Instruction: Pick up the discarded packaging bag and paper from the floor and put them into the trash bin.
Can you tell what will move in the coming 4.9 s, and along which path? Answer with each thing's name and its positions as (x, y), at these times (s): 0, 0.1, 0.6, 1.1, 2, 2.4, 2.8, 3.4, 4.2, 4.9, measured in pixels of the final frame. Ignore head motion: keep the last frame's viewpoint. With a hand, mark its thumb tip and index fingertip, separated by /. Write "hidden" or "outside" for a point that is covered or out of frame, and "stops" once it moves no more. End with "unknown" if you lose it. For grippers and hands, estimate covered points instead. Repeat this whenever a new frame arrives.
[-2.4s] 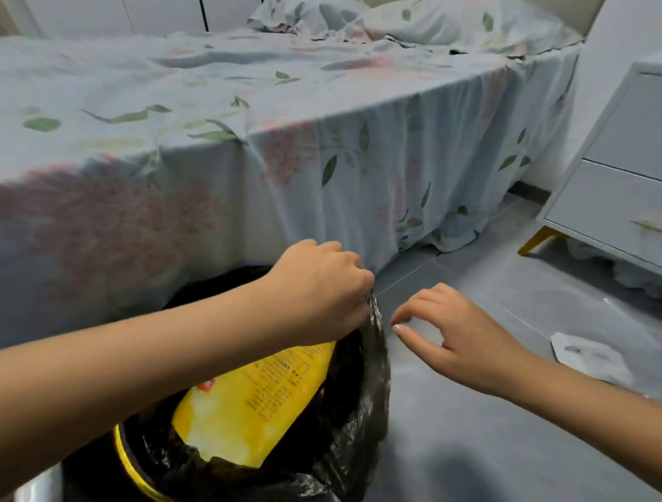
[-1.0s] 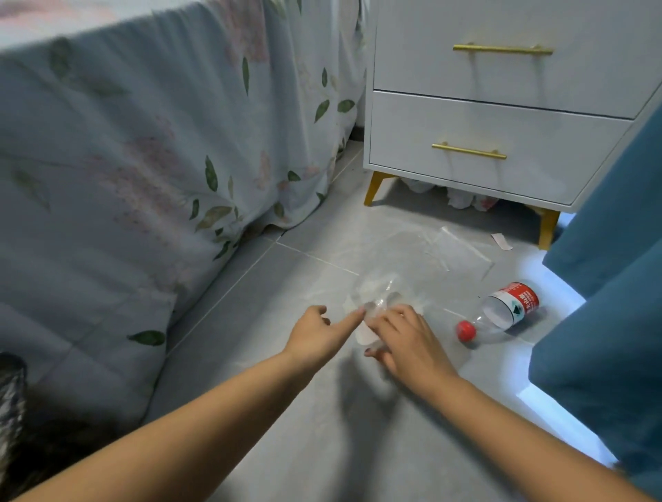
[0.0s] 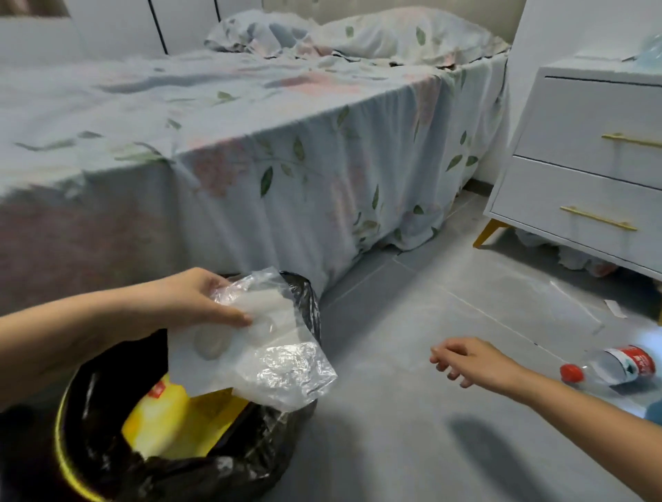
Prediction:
white paper with clear wrapper: (251, 344) (228, 365) (217, 384) stops
small red-capped water bottle: (614, 367) (614, 367) (614, 367) (614, 367) (543, 321) (503, 320) (486, 322) (495, 323) (441, 284) hidden
clear zip bag: (567, 303) (567, 303) (567, 303) (567, 303) (567, 303) (567, 303) (567, 303) (553, 314) (491, 294) hidden
left hand: (261, 326)/(251, 321) (236, 358)/(221, 348) (245, 330)/(238, 292) (479, 354)/(480, 356) (527, 313)/(486, 305) (515, 299)/(485, 305) (484, 302)/(473, 309) (497, 304)/(482, 309) (460, 268)/(436, 261) unknown
right hand: (431, 348)/(432, 365) (423, 354)/(426, 371) (417, 374)/(425, 385) (555, 360)/(535, 333) (529, 316)/(529, 316) (528, 310)/(511, 309) (552, 316)/(565, 299) (543, 325)/(575, 320) (477, 293)/(481, 304) unknown

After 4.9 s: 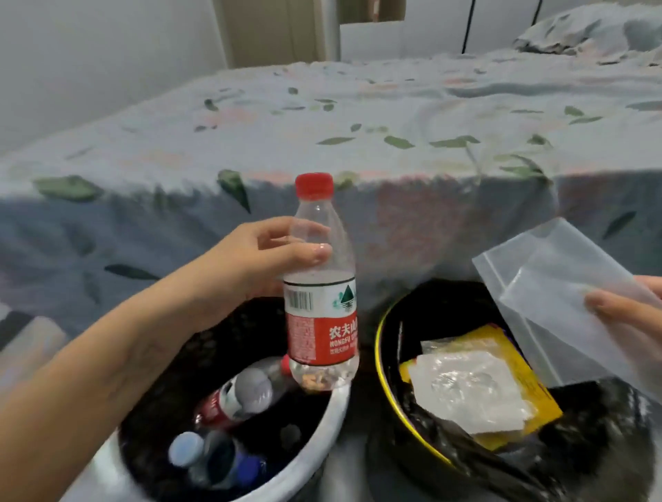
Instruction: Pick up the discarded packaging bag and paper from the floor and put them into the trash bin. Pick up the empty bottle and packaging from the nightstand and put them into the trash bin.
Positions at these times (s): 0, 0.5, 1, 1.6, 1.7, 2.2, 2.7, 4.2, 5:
clear zip bag: hidden hidden (480, 339) (472, 398) (469, 400) (479, 411) stops

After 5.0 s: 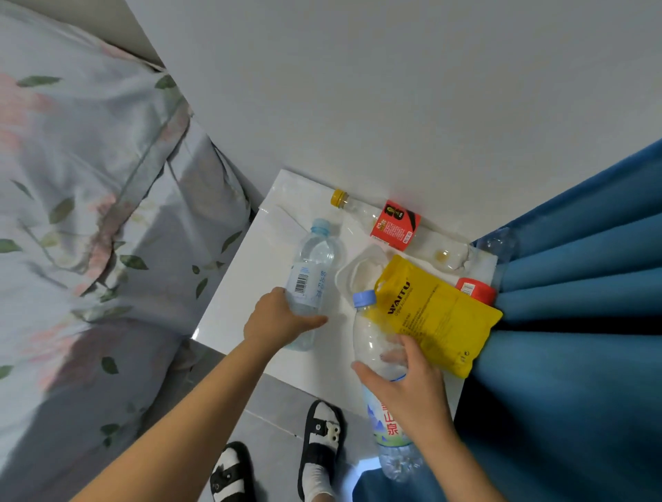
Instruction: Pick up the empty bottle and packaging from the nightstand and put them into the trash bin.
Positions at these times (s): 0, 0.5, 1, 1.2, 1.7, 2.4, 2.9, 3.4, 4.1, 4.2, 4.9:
pale blue-label water bottle: (310, 282) (147, 347) outside outside outside outside outside outside outside stops
blue-capped water bottle with colorful label: (383, 385) (241, 387) outside outside outside outside outside outside outside stops
left hand: (328, 319)/(294, 301) (181, 388)/(148, 365) outside outside outside outside outside outside outside outside (160, 407)/(159, 366)
right hand: (353, 368)/(382, 343) (190, 374)/(224, 338) outside outside outside outside outside outside outside outside (223, 345)/(249, 321)

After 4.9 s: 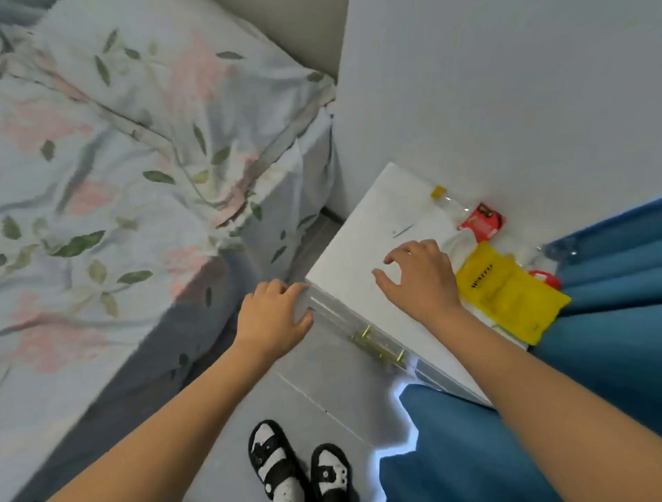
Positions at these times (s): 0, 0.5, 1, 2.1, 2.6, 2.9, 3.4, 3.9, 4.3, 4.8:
yellow-capped cola bottle: (484, 223) (484, 223) (481, 220) (486, 253) (488, 255) (475, 249) (357, 259) outside outside outside
yellow-capped cola bottle: (546, 273) (546, 273) (546, 273) (553, 273) (590, 263) (603, 227) (421, 198) (3, 440) outside outside
left hand: (314, 307)/(307, 280) (443, 238)/(427, 215) (465, 209)/(442, 224) (508, 237)/(480, 232) (505, 239)/(480, 235) (482, 238)/(470, 231) (367, 238)/(348, 234) outside outside outside
right hand: (375, 266)/(386, 257) (487, 238)/(503, 223) (463, 227)/(487, 208) (529, 273)/(570, 264) (566, 265)/(604, 262) (574, 221)/(617, 212) (396, 197)/(422, 165) outside outside outside

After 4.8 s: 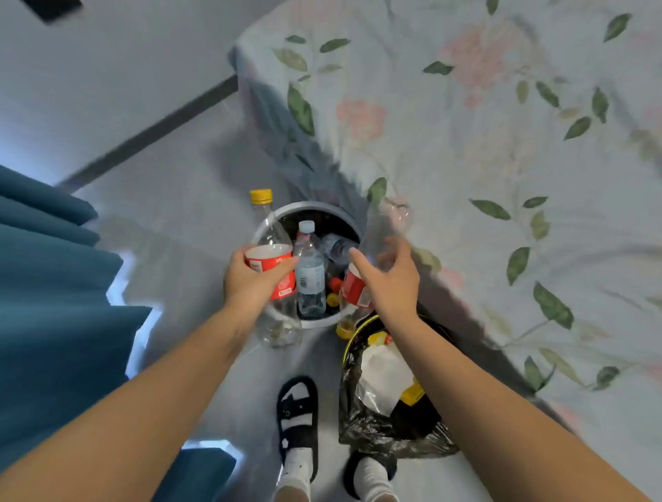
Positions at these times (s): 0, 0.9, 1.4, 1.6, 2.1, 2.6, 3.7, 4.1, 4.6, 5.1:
yellow-capped cola bottle: (272, 274) (277, 245) stops
yellow-capped cola bottle: (370, 269) (327, 254) (332, 258) stops
left hand: (297, 259)/(265, 247) (293, 246)/(274, 240) (286, 255)/(281, 236) (319, 271)/(316, 254) outside outside outside outside outside outside
right hand: (352, 247)/(380, 239) (309, 240)/(337, 242) (323, 257)/(346, 258) (365, 290)/(385, 285) outside unknown

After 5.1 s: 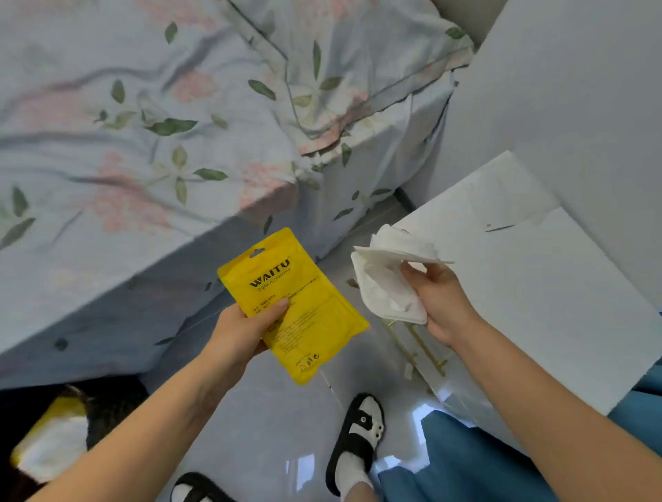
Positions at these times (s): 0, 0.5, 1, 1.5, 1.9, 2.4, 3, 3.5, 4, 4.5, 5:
yellow WAITU pouch: (293, 304) outside outside outside (60, 438) (52, 429) (52, 429) hidden hidden hidden hidden
white molded clamshell tray: (395, 274) outside outside outside (54, 463) (50, 452) (50, 452) hidden hidden hidden hidden
small clear plastic sleeve: (522, 191) (522, 191) (522, 191) (522, 191) (522, 191) (522, 191) (522, 191) (522, 191) (522, 191) (499, 200) (532, 229)
small white card: (488, 205) (488, 205) (488, 205) (488, 205) (488, 205) (488, 205) (488, 205) (488, 205) (488, 205) (488, 205) (497, 246)
left hand: (286, 298)/(285, 287) outside outside outside outside outside (170, 382)/(173, 380) (409, 284)/(400, 283) (429, 277)/(427, 271) (446, 263)/(447, 257) (518, 236)/(459, 232)
right hand: (396, 263)/(390, 250) (18, 405)/outside outside outside (48, 467)/(63, 427) (7, 455)/(44, 423) (238, 309)/(257, 301) (508, 210)/(531, 181) (496, 209)/(535, 193) (504, 221)/(507, 227) (523, 249)/(512, 254)

